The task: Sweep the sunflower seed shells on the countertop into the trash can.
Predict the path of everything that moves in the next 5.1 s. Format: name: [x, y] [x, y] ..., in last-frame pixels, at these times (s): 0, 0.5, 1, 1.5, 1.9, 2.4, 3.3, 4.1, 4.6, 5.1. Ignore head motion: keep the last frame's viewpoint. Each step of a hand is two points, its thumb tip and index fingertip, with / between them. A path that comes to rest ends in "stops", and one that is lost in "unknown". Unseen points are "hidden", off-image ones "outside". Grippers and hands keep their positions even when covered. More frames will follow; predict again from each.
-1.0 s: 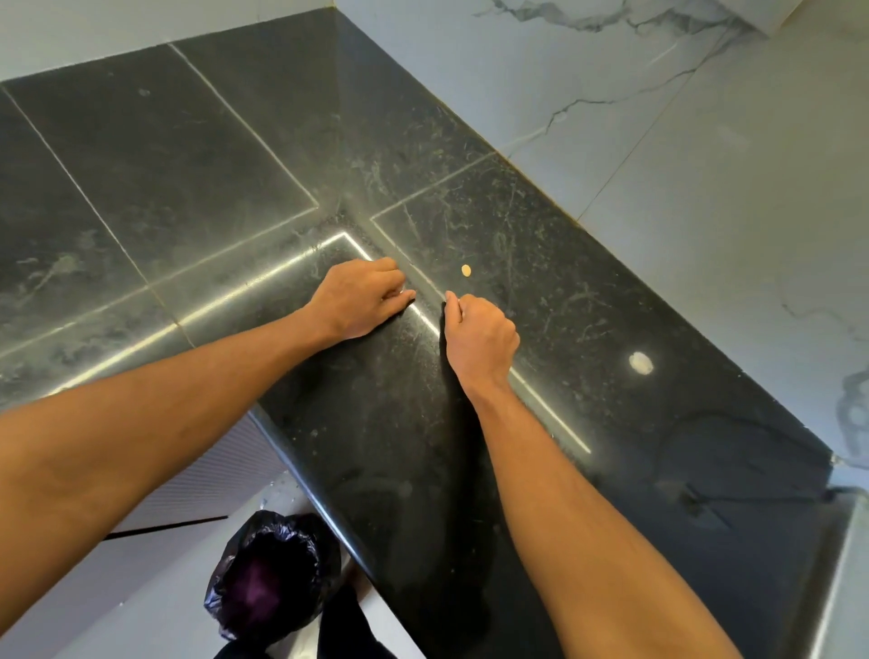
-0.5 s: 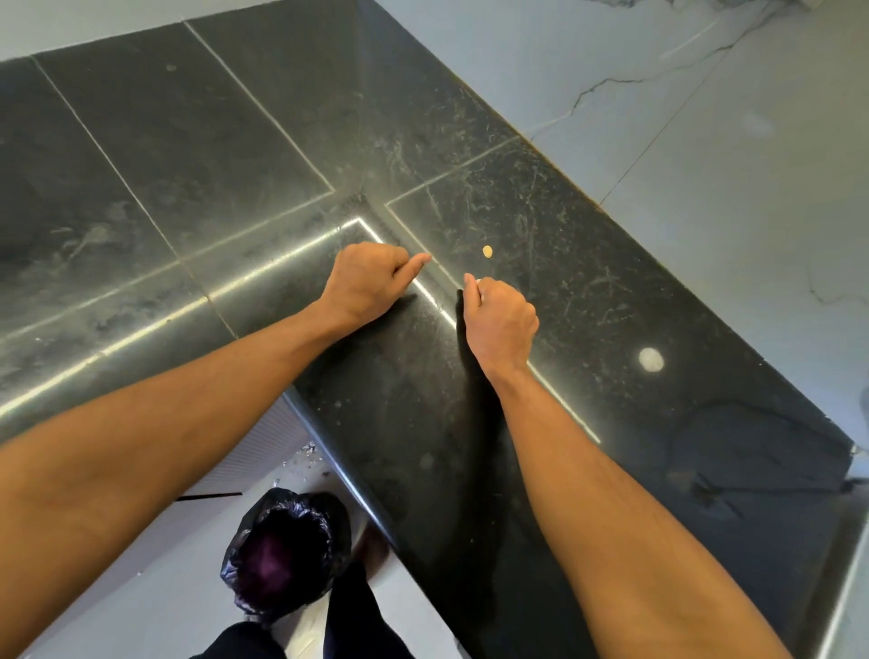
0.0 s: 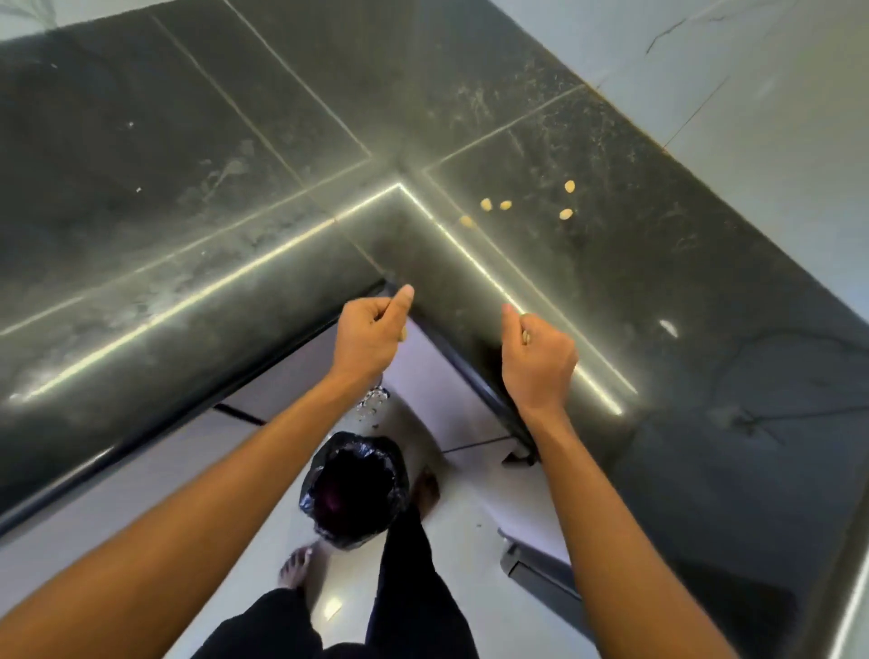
small bunch of sunflower seed shells: [516, 205] [516, 205] [516, 205] [516, 205] [516, 205] hidden hidden [409, 369] [371, 438] [345, 485]
handful of sunflower seed shells: [525, 336] [408, 439] [351, 488] hidden hidden hidden hidden hidden hidden hidden
left hand: [408, 293]/[387, 345] [318, 507]/[313, 538] [336, 487]/[343, 488] [343, 461]/[350, 462] [466, 269]/[459, 242] [530, 219]/[534, 184] [413, 323]/[450, 334] [421, 338]/[436, 345] [383, 461]/[400, 472] [317, 497]/[312, 501]
right hand: [513, 308]/[534, 352] [351, 534]/[356, 562] [372, 492]/[362, 483] [376, 478]/[362, 472] [509, 293]/[524, 267] [542, 178]/[553, 165] [423, 304]/[428, 276] [453, 342]/[445, 331] unknown

